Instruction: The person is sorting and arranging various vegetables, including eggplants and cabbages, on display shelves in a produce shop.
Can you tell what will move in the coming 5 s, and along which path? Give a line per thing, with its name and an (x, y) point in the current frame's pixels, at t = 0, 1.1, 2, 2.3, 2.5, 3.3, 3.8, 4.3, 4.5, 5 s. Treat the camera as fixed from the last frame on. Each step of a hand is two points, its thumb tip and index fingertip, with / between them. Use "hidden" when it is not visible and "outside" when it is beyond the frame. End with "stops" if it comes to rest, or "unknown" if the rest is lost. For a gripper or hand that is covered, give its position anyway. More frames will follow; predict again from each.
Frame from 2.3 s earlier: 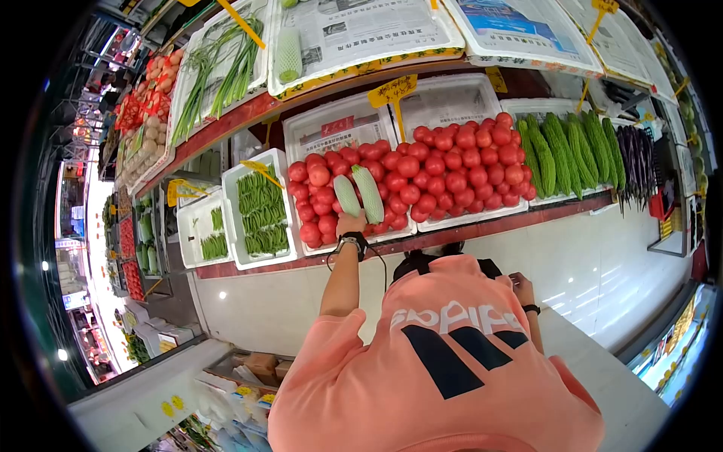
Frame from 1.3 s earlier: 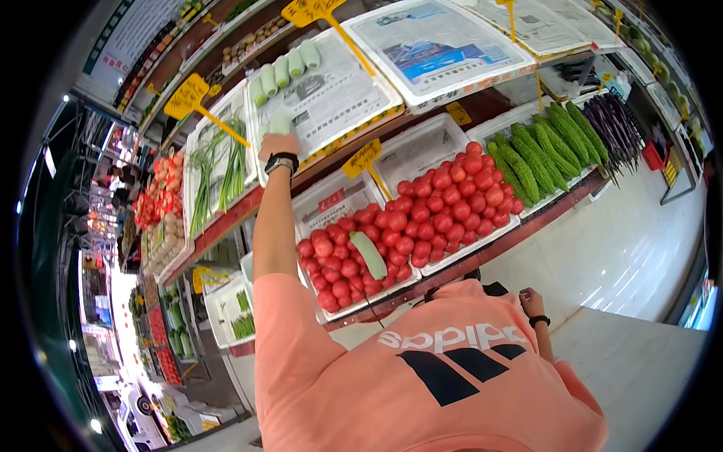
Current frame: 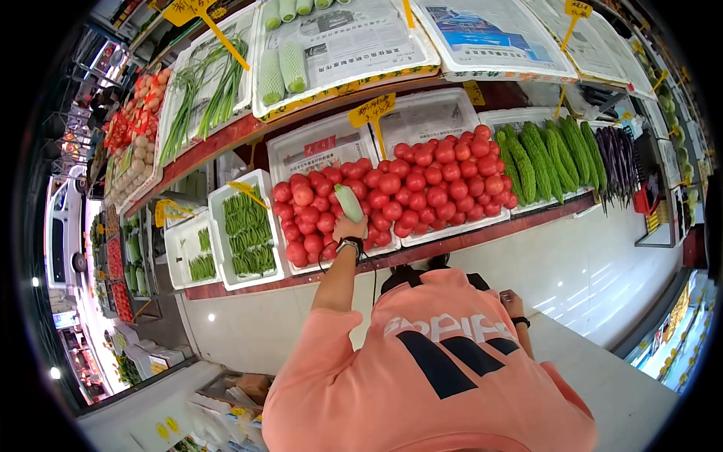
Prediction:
pale green zucchini: (349, 203) (321, 39) (309, 60) (309, 60) (309, 60) hidden hidden hidden hidden hidden
left hand: (366, 216)/(344, 218) (329, 51)/(310, 46) (333, 359)/(327, 350) (305, 392)/(298, 386) (285, 400)/(277, 395) (215, 391)/(212, 389) (157, 345)/(156, 342) (108, 242)/(109, 238) (105, 219)/(106, 216) (108, 157)/(110, 155)
right hand: (501, 295)/(502, 294) (500, 306)/(500, 306) (456, 276)/(456, 276) (399, 305)/(403, 302) (336, 328)/(339, 322) (186, 324)/(188, 321) (150, 302)/(152, 299) (107, 261)/(109, 256) (100, 239)/(103, 234) (103, 174)/(106, 173)

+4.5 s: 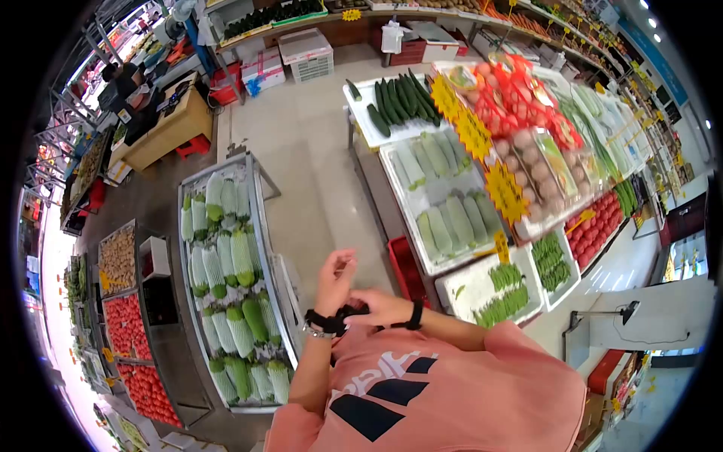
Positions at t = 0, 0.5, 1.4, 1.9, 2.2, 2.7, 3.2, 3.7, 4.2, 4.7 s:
left hand: (354, 263)/(355, 254) (275, 117)/(278, 116) (328, 24)/(333, 22) (361, 11)/(364, 15) (391, 16)/(393, 19) (453, 14)/(456, 16) (488, 20)/(488, 22) (525, 36)/(525, 37) (533, 41)/(533, 42) (562, 47)/(562, 49)
right hand: (350, 323)/(342, 308) (263, 148)/(269, 150) (341, 7)/(338, 10) (382, 2)/(380, 4) (409, 7)/(410, 10) (465, 7)/(465, 8) (509, 34)/(510, 37) (540, 56)/(541, 58) (559, 60)/(559, 61) (570, 65)/(569, 67)

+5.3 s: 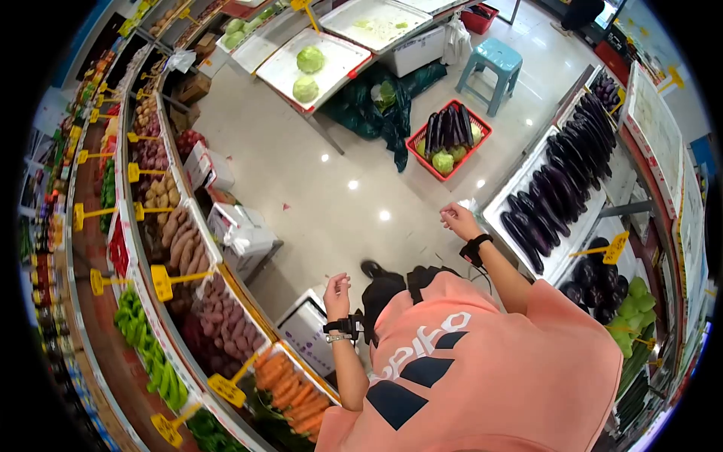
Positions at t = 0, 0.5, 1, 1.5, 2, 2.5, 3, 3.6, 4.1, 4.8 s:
purple eggplant: hidden hidden (448, 95) (449, 111) (455, 100) (555, 131) (563, 165) (567, 173) stops
purple eggplant: hidden hidden (436, 134) (436, 134) (436, 134) (436, 134) (436, 134) (442, 119) (477, 112) (575, 158)
left hand: (346, 280)/(346, 275) (325, 146)/(327, 147) (369, 104)/(371, 105) (408, 125)/(411, 126) (409, 122)/(411, 124) (419, 124)/(419, 125) (429, 143)/(422, 138) (447, 125)/(436, 117) (477, 112)/(476, 99) (441, 134)/(439, 132)
right hand: (443, 213)/(442, 213) (428, 151)/(429, 151) (446, 131)/(449, 134) (445, 119)/(458, 115) (447, 106)/(460, 101) (560, 144)/(559, 128) (570, 171)/(566, 158) (575, 171)/(572, 158) (511, 113)/(516, 101) (581, 161)/(580, 147)

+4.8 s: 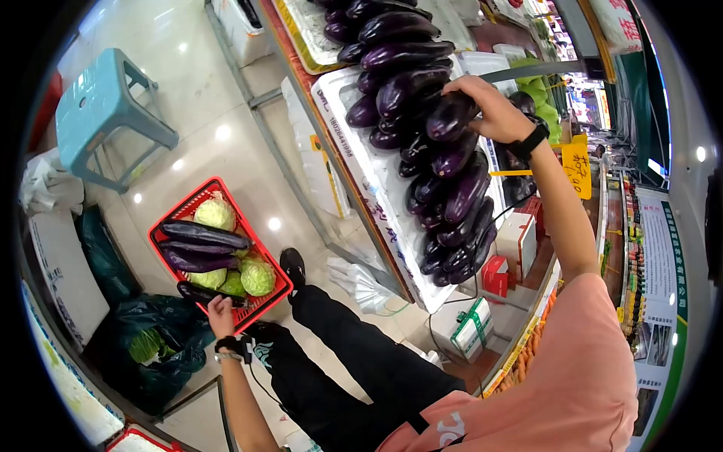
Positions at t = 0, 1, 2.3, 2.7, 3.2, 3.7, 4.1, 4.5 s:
dark purple eggplant: (207, 295) (208, 299) (453, 92) (427, 87) (427, 87) (427, 87) (427, 87) hidden
purple eggplant: (198, 261) (198, 261) (198, 261) (198, 261) (180, 259) (184, 280) (232, 421) (336, 112)
left hand: (226, 299)/(219, 296) (220, 299)/(205, 300) (211, 309)/(208, 313) (223, 297)/(214, 298) (192, 254)/(191, 275) (197, 280)/(182, 278) (261, 426)/(215, 399) (221, 362)/(203, 346)
right hand: (475, 119)/(451, 91) (494, 161)/(464, 129) (481, 101)/(444, 64) (480, 96)/(446, 65) (475, 119)/(456, 82) (445, 251)/(424, 209) (257, 438)/(187, 391) (392, 106)/(312, 33)

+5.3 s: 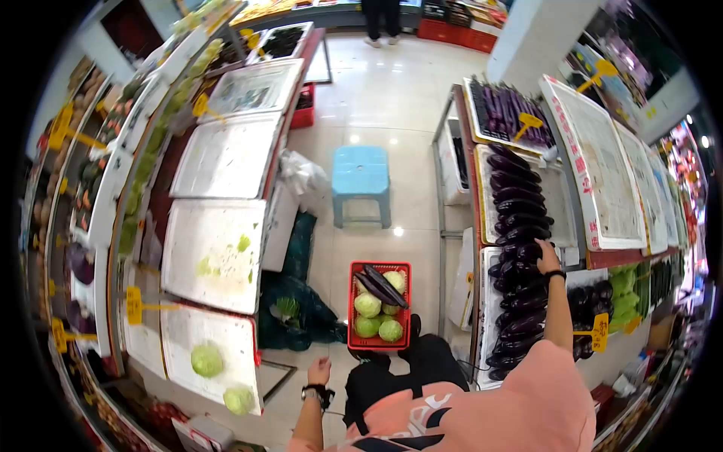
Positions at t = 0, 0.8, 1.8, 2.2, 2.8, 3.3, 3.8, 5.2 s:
light blue plastic stool: (361, 181) (361, 181) hidden hidden hidden hidden hidden (368, 209)
left hand: (329, 361)/(326, 358) (405, 243)/(401, 240) (504, 180)/(503, 180) (495, 163)/(493, 164) (502, 188)/(506, 193) (499, 198)/(499, 202) (497, 227)/(495, 230) (348, 214)/(355, 213)
right hand: (542, 259)/(537, 239) (540, 248)/(540, 240) (551, 272)/(555, 270) (565, 291)/(568, 289) (447, 315)/(451, 320) (415, 302)/(417, 305) (411, 297)/(412, 303) (377, 289)/(372, 298)

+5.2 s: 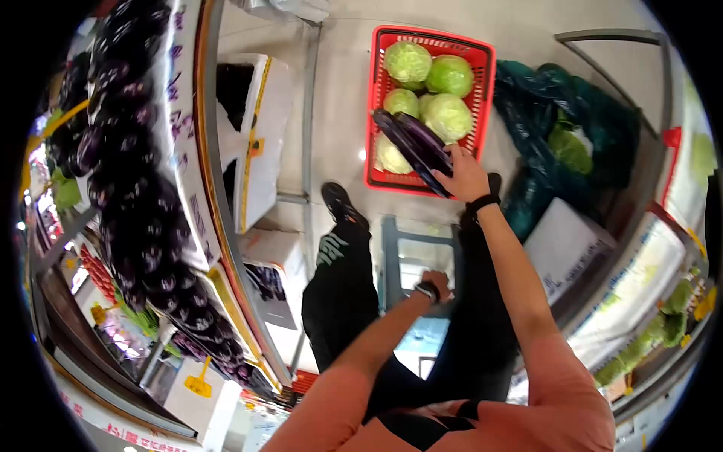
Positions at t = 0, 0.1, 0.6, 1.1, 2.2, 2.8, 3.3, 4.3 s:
long dark eggplant: (409, 151) (402, 141) (406, 134) (436, 123) (154, 316) (135, 270) (160, 330) hidden
slender purple eggplant: (426, 140) (420, 135) (422, 131) (408, 208) (431, 149) (425, 135) (420, 135) (368, 271)
light blue plastic stool: (420, 288) (422, 283) (411, 267) (422, 265) (422, 265) (422, 265) (422, 265) hidden
left hand: (455, 293)/(441, 286) (456, 297)/(436, 299) (429, 280)/(417, 275) (421, 259)/(406, 224) (157, 355)/(166, 332) (123, 295)/(135, 280) (189, 361)/(162, 357) (385, 323)/(381, 301)
right hand: (438, 171)/(449, 151) (424, 165)/(436, 142) (421, 172)/(429, 152) (461, 187)/(470, 158) (451, 181)/(462, 158) (450, 172)/(462, 148) (449, 168)/(454, 155) (391, 338)/(387, 310)

